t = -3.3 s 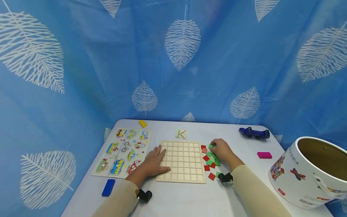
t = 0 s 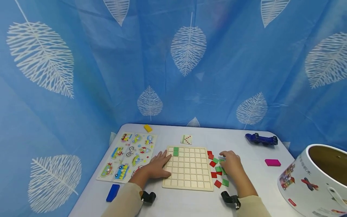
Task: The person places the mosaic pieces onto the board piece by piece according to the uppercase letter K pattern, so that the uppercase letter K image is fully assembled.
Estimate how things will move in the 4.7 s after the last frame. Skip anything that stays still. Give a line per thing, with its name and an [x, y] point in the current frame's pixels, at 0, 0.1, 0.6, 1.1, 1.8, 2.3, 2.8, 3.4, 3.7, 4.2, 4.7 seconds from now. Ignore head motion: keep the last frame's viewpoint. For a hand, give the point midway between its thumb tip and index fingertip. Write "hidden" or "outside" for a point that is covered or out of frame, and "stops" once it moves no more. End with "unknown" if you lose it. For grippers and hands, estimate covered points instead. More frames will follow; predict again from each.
green square tile: hidden [222, 161] [193, 156] [178, 157] stops
green square tile: [216, 160] [216, 160] [216, 160] [216, 160] [216, 160] [216, 160] [221, 161] [176, 161] stops

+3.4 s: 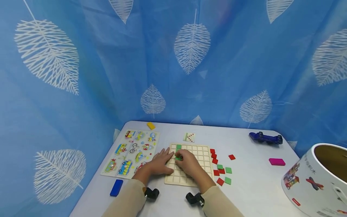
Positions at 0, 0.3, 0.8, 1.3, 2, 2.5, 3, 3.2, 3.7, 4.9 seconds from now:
green square tile: [220, 166] [220, 166] [221, 165] [221, 166] [178, 167] stops
green square tile: [228, 170] [228, 170] [228, 170] [228, 170] [228, 170] [228, 170] [228, 170] [228, 170] [228, 170] [179, 172]
right hand: [178, 160] [177, 164] [214, 163] [220, 167] [179, 168] [179, 169] [209, 161] [226, 167] [230, 173] [181, 174]

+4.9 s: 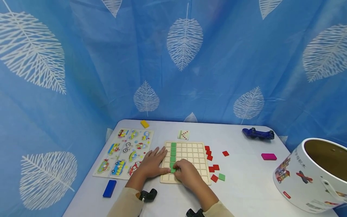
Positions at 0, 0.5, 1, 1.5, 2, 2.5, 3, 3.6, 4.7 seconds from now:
green square tile: [222, 177] [222, 177] [222, 176] [220, 172] [173, 176] stops
red square tile: [216, 167] [216, 167] [216, 167] [216, 167] [216, 167] [216, 167] [216, 167] [218, 168] [179, 159]
right hand: [175, 172] [175, 172] [219, 173] [219, 174] [175, 180] [173, 181] [212, 168] [217, 169] [183, 159]

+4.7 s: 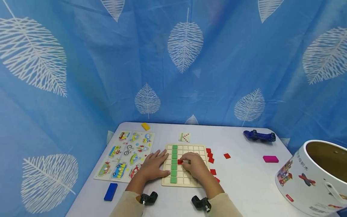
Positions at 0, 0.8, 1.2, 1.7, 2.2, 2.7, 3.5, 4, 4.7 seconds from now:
red square tile: [211, 160] [213, 159] [186, 157] stops
red square tile: [210, 155] [210, 155] [210, 155] [210, 155] [211, 155] [204, 150] [191, 152] stops
red square tile: [209, 151] [209, 151] [209, 151] [209, 151] [209, 151] [209, 151] [209, 151] [209, 151] [207, 143]
right hand: [185, 161] [209, 158] [186, 158] [187, 157] [213, 157] [204, 152] [193, 153] [212, 150] [207, 145]

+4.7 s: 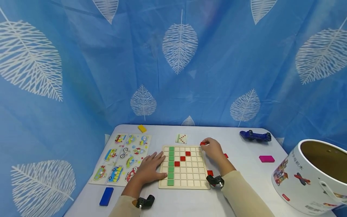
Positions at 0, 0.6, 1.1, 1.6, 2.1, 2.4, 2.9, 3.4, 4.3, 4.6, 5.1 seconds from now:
red square tile: [203, 143] [193, 149] stops
red square tile: [226, 156] [226, 156] [226, 156] [227, 156] [184, 169] stops
red square tile: [210, 173] [210, 173] [210, 173] [210, 173] [210, 173] [210, 173] [213, 170] [217, 168] [190, 176] stops
right hand: [203, 146] [197, 148] [226, 157] [227, 157] [187, 170] [185, 172] [192, 170] [215, 170] [190, 179] [190, 178] [209, 180]

